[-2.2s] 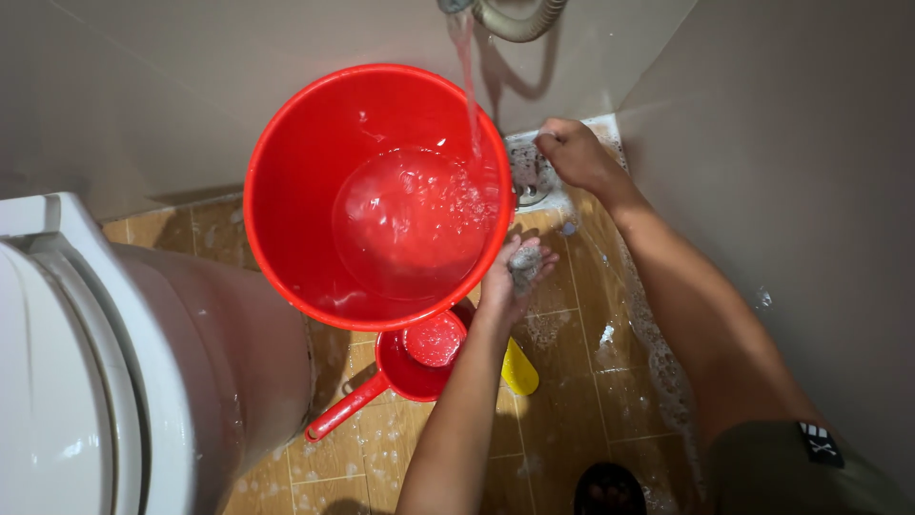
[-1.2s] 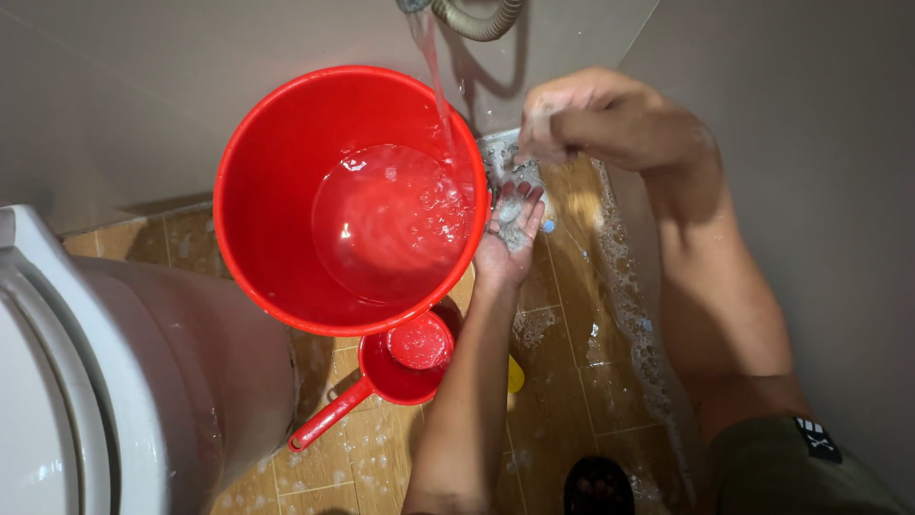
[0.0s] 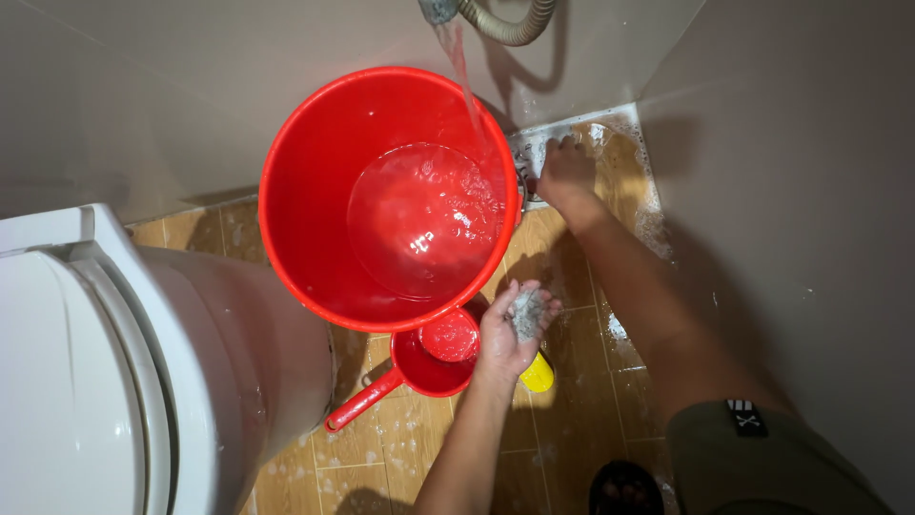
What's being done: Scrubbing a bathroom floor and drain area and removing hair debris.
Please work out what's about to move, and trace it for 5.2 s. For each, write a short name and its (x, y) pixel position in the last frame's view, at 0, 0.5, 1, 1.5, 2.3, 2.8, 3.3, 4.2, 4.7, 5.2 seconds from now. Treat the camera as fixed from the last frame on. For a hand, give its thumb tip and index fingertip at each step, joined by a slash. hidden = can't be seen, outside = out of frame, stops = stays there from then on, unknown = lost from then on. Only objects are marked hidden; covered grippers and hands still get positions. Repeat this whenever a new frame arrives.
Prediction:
gray soapy hair clump: (528, 312) (528, 311) (526, 305) (530, 308) (537, 268) (546, 241) (578, 217) (530, 296) (526, 273) (535, 269)
left hand: (510, 283)/(532, 286) (516, 283)/(538, 286) (512, 275)/(533, 277) (517, 280)/(538, 279) (523, 241)/(545, 237) (531, 214)/(556, 209) (548, 181)/(579, 174) (512, 271)/(535, 269) (510, 246)/(536, 244) (520, 240)/(544, 237)
right hand: (527, 182)/(551, 149) (541, 173)/(537, 167) (546, 194)/(542, 181) (542, 196)/(555, 172) (579, 132)/(579, 138) (597, 74)/(600, 72) (581, 182)/(566, 182) (551, 174)/(551, 173) (554, 164)/(554, 161) (579, 143)/(572, 139)

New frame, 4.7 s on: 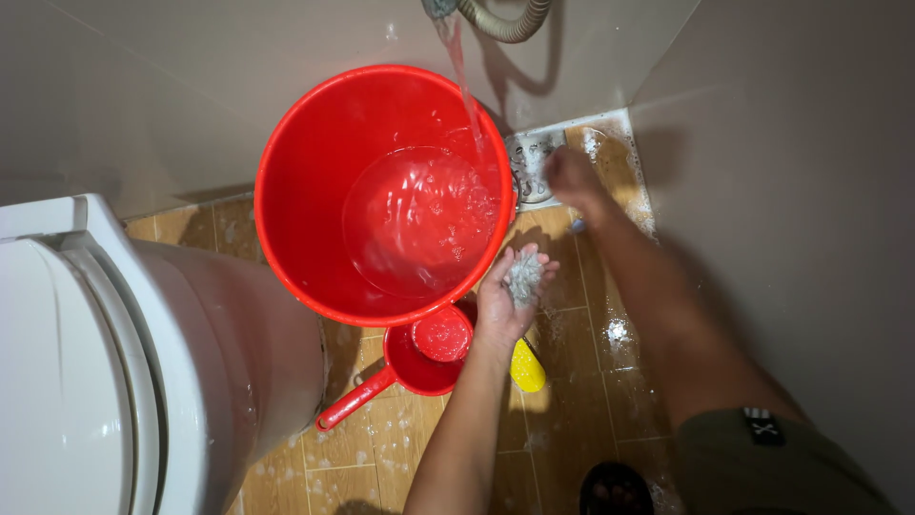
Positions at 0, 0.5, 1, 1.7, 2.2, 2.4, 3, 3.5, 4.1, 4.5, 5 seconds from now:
gray soapy hair clump: (523, 278) (532, 274) (522, 275) (531, 267) (527, 278) (525, 274) (525, 270) (538, 250) (567, 220) (540, 274) (536, 309)
left hand: (508, 251)/(533, 249) (517, 245)/(541, 243) (507, 248)/(533, 246) (515, 241)/(541, 238) (511, 249)/(538, 249) (509, 248)/(536, 247) (510, 241)/(537, 241) (523, 219)/(552, 217) (542, 187)/(568, 176) (523, 245)/(544, 245) (524, 283)/(543, 285)
right hand: (550, 172)/(551, 169) (576, 151)/(568, 148) (549, 183)/(554, 183) (566, 149)/(564, 153) (557, 187)/(546, 179) (556, 184)/(553, 187) (561, 157)/(559, 166) (575, 102)/(570, 108) (581, 189)/(572, 187) (552, 156)/(557, 147) (548, 216)/(539, 197)

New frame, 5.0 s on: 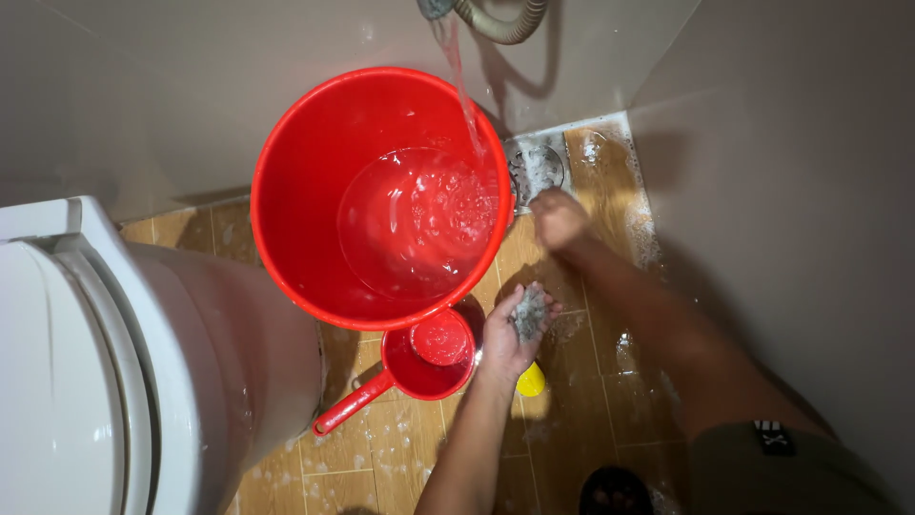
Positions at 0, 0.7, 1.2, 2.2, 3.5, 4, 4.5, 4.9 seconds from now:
gray soapy hair clump: (529, 313) (535, 309) (531, 306) (526, 277) hidden hidden hidden hidden
left hand: (517, 286)/(537, 288) (525, 282)/(546, 283) (522, 281)/(545, 280) (514, 253)/(536, 250) unknown
right hand: (543, 219)/(534, 200) (521, 187)/(524, 186) (527, 184)/(523, 174) (572, 113)/(570, 123) unknown

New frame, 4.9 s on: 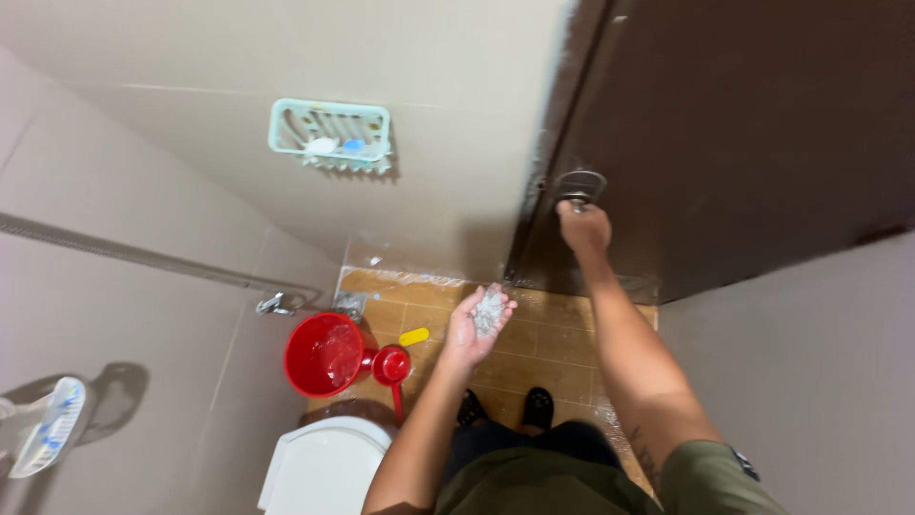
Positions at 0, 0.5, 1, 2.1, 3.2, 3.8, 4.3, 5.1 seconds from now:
gray soapy hair clump: (488, 310) (491, 309) (514, 287) (631, 259) (712, 135) (771, 85) (884, 36) outside
dark brown door: (743, 143) (781, 155) (854, 385) outside outside outside outside hidden
left hand: (480, 287)/(498, 286) (484, 282)/(501, 283) (518, 264)/(531, 275) (643, 235)/(657, 248) (715, 114)/(730, 122) (777, 59)/(791, 67) (896, 19)/(909, 30) outside
right hand: (563, 203)/(573, 214) (580, 289)/(585, 295) (638, 422)/(634, 434) (709, 373)/(682, 359) (803, 154)/(792, 156) (851, 98)/(833, 107) (850, 91)/(817, 90) outside

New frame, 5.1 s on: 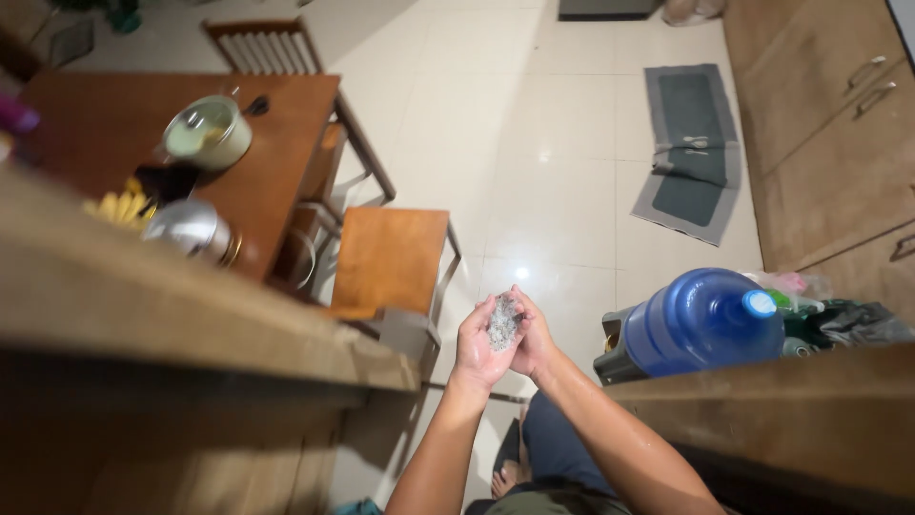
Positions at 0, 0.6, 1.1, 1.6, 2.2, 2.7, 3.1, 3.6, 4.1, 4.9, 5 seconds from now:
gray soapy hair clump: (502, 322) (594, 129) (768, 95) (897, 148) (874, 228) hidden hidden hidden hidden hidden hidden
clear plastic trash bag with pink contents: (788, 285) (788, 285) (788, 285) (788, 285) (806, 280) (799, 264) (814, 263) (824, 257) (858, 248) (856, 186) (856, 186)
left hand: (489, 296)/(509, 298) (588, 111)/(606, 114) (782, 76)/(794, 88) outside (900, 235)/(881, 242) (802, 289)/(781, 278) (827, 292)/(780, 275) (862, 260)/(818, 273) (868, 240)/(832, 246) (746, 267)/(677, 248) (710, 289)/(644, 264)
right hand: (516, 286)/(496, 301) (596, 121)/(584, 129) (782, 113)/(776, 110) (837, 228)/(829, 222) (796, 264)/(801, 282) (783, 244)/(785, 253) (785, 244)/(786, 252) (782, 242)/(782, 253) (787, 230)/(788, 247) (614, 237)/(617, 240) (590, 248)/(594, 253)

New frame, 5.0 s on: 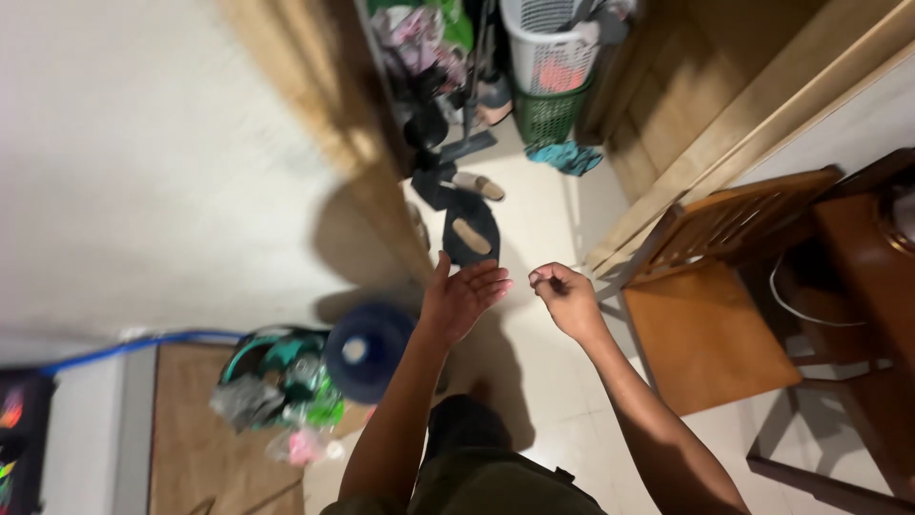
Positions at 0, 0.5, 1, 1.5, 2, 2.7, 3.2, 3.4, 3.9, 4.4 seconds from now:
left hand: (438, 254)/(494, 264) (509, 96)/(553, 110) (416, 44)/(439, 43) (309, 58)/(326, 50) outside outside outside outside outside outside
right hand: (539, 283)/(533, 282) (581, 136)/(578, 137) (500, 39)/(499, 44) (376, 20)/(376, 26) outside/(278, 4) outside outside outside outside outside

